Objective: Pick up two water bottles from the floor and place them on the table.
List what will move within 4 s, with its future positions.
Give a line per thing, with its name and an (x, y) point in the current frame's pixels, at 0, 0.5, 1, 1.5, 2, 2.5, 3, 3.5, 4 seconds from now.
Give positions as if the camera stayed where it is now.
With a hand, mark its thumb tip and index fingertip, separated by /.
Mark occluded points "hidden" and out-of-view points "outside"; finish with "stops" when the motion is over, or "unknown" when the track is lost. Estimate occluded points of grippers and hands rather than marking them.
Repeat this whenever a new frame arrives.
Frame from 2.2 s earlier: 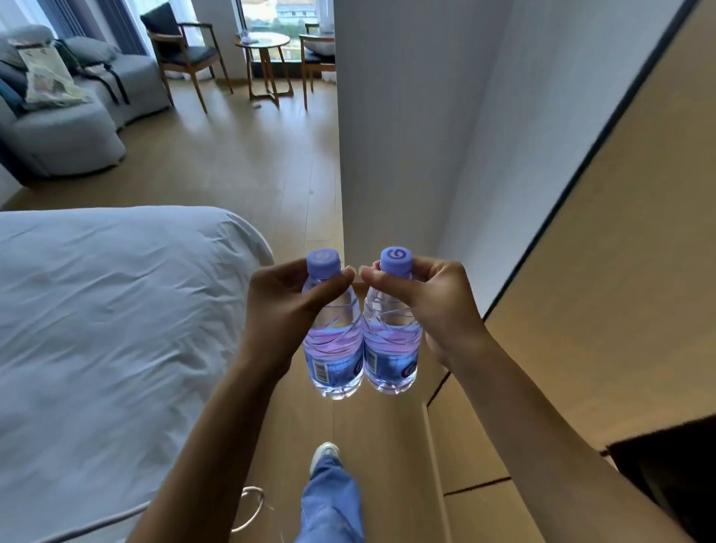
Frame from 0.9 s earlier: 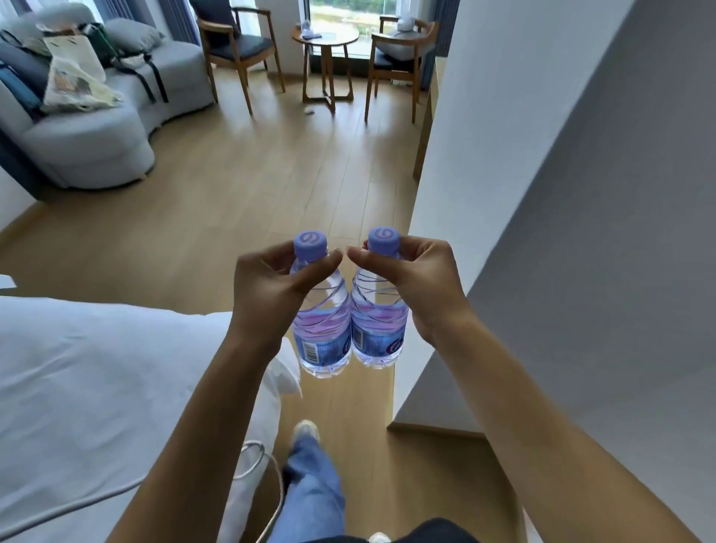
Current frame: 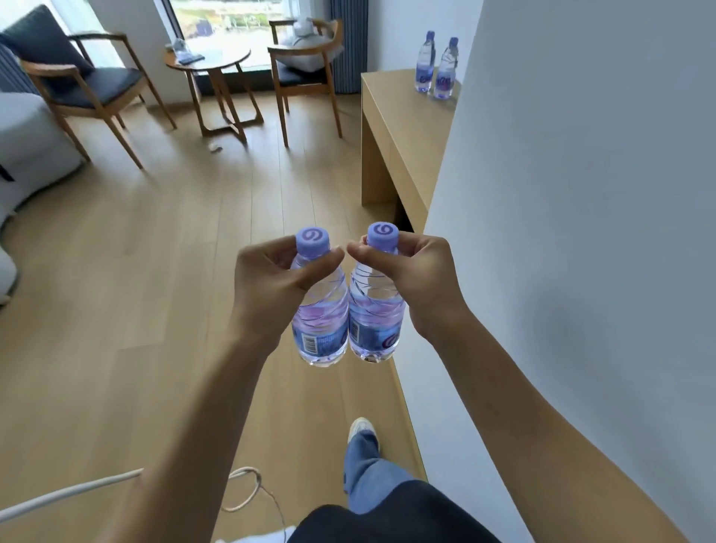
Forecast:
clear water bottle with purple cap: (319, 300) (320, 144) (341, 75) (395, 61) (430, 70) (442, 74) stops
clear water bottle with purple cap: (377, 297) (360, 141) (369, 72) (425, 54) (456, 66) (462, 73) stops
left hand: (342, 252)/(335, 245) (333, 98)/(329, 91) (356, 43)/(352, 44) (410, 36)/(404, 36) (444, 50)/(441, 49) (453, 58)/(451, 56) (454, 54)/(453, 51) (472, 7)/(478, 3) (439, 7)/(449, 5)
right hand: (349, 245)/(358, 246) (343, 96)/(350, 102) (365, 37)/(371, 45) (422, 25)/(428, 36) (453, 43)/(458, 51) (460, 55)/(468, 54) (464, 52)/(480, 49) (486, 15)/(503, 11) (435, 18)/(453, 15)

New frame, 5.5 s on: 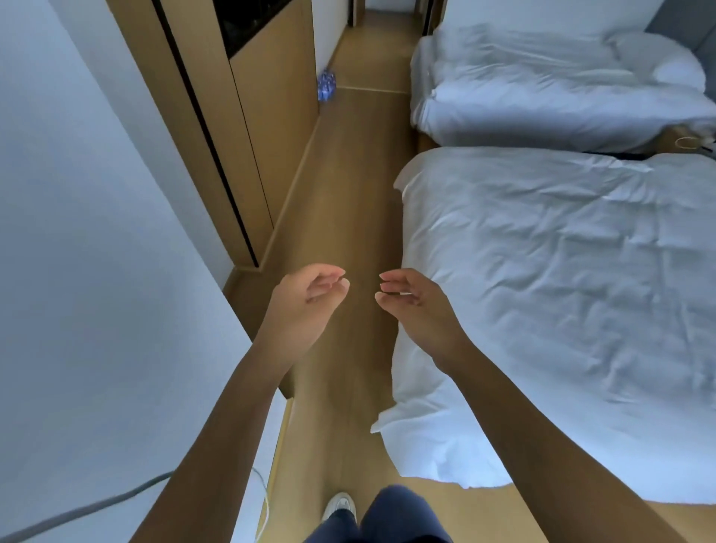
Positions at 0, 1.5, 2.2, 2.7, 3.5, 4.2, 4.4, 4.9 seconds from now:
left hand: (345, 279)/(346, 269) (344, 73)/(344, 68) (354, 42)/(355, 41) (356, 22)/(357, 22) (357, 1)/(357, 1) outside outside (335, 4)/(335, 3)
right hand: (376, 293)/(379, 278) (359, 75)/(360, 76) (369, 49)/(369, 50) (368, 29)/(369, 32) (367, 7)/(368, 9) outside outside (338, 3)/(337, 6)

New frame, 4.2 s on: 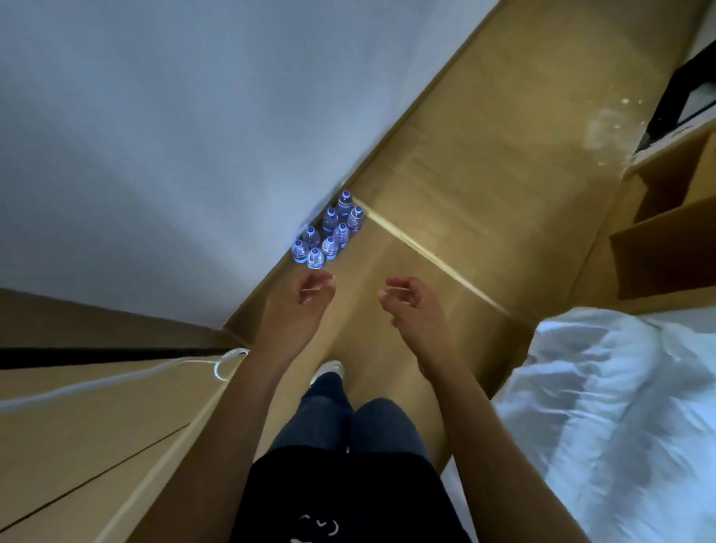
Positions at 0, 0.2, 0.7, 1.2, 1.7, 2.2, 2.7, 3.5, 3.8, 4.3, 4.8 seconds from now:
clear water bottle with purple cap: (315, 259) (315, 259) (315, 259) (315, 259) (315, 259) (316, 258) (316, 263) (291, 269) (330, 401) outside outside
clear water bottle with purple cap: (330, 247) (330, 247) (330, 247) (330, 247) (330, 247) (328, 246) (327, 244) (300, 223) (324, 341) outside outside
left hand: (332, 280)/(333, 277) (337, 221)/(337, 220) (350, 172)/(350, 168) (331, 217)/(330, 214) (324, 247)/(310, 244) (322, 249)/(310, 248) (319, 250)/(310, 249) (292, 237)/(280, 244) (323, 395)/(312, 405) outside outside
right hand: (381, 293)/(384, 282) (387, 228)/(386, 219) (375, 159)/(369, 156) (345, 201)/(341, 196) (331, 238)/(328, 228) (321, 248)/(321, 236) (321, 245)/(319, 233) (308, 228)/(277, 206) (345, 364)/(309, 365) outside outside

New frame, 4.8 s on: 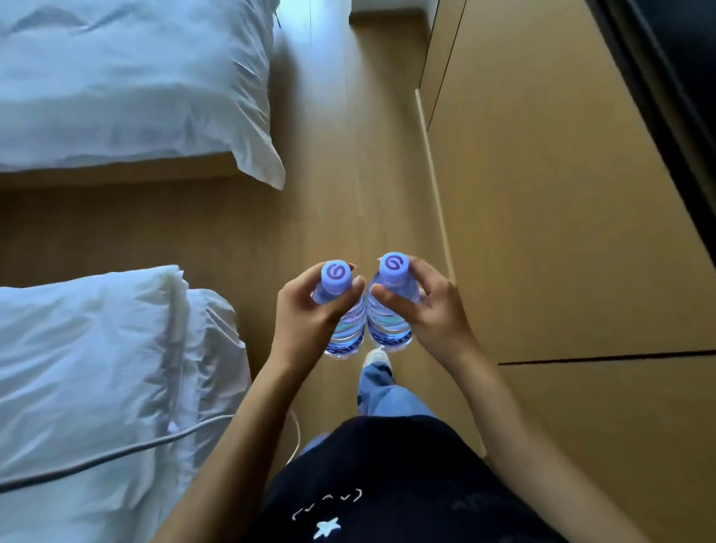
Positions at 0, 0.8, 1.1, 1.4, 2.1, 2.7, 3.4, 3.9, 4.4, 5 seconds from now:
clear water bottle with purple cap: (341, 310) outside outside outside outside outside outside outside outside outside
clear water bottle with purple cap: (392, 303) outside outside outside outside outside outside outside outside outside
left hand: (359, 282)/(353, 274) outside outside outside outside outside outside outside outside outside
right hand: (374, 287)/(382, 269) outside outside outside outside outside outside outside outside outside

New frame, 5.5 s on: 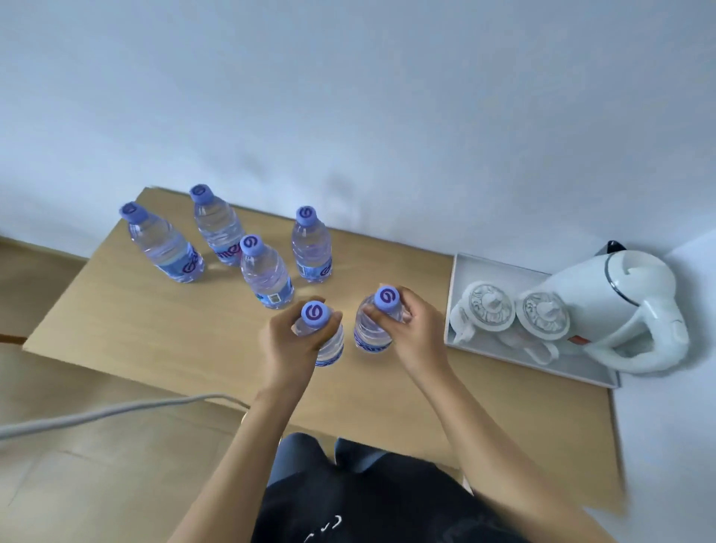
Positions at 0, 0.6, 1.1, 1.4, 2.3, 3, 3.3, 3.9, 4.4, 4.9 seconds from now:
clear water bottle with purple cap: (321, 334) (362, 272) (355, 273) (355, 273) (355, 273) hidden hidden hidden hidden hidden
clear water bottle with purple cap: (377, 321) (423, 260) (420, 261) (420, 261) (420, 261) hidden hidden hidden hidden hidden
left hand: (339, 315)/(329, 311) (379, 257)/(375, 247) (387, 259)/(362, 232) (373, 278)/(347, 247) outside outside outside outside outside unknown
right hand: (365, 306)/(376, 304) (419, 238)/(428, 236) (418, 250)/(442, 226) (431, 270)/(454, 236) outside outside outside outside unknown

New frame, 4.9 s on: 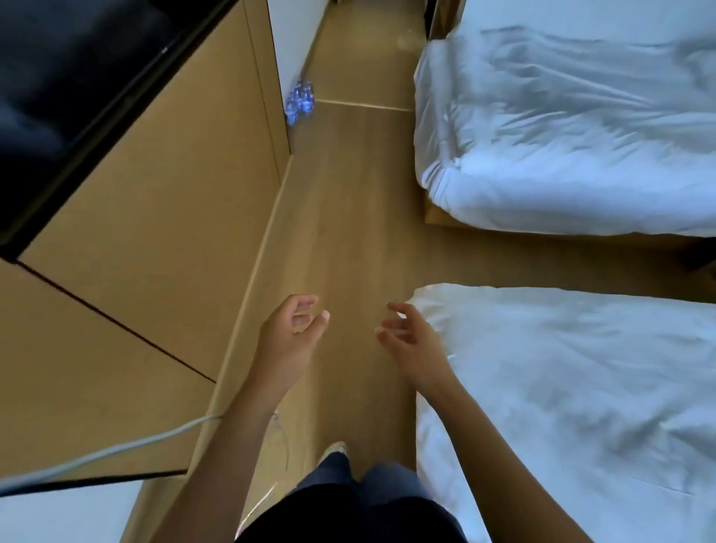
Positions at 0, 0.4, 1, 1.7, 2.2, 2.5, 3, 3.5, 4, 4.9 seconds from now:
left hand: (326, 311)/(322, 299) (348, 169)/(345, 160) (356, 68)/(353, 65) (365, 6)/(363, 5) outside outside outside outside outside (305, 2)/(302, 2)
right hand: (378, 326)/(386, 304) (385, 195)/(391, 185) (393, 87)/(396, 83) (385, 23)/(389, 23) outside outside outside outside outside outside

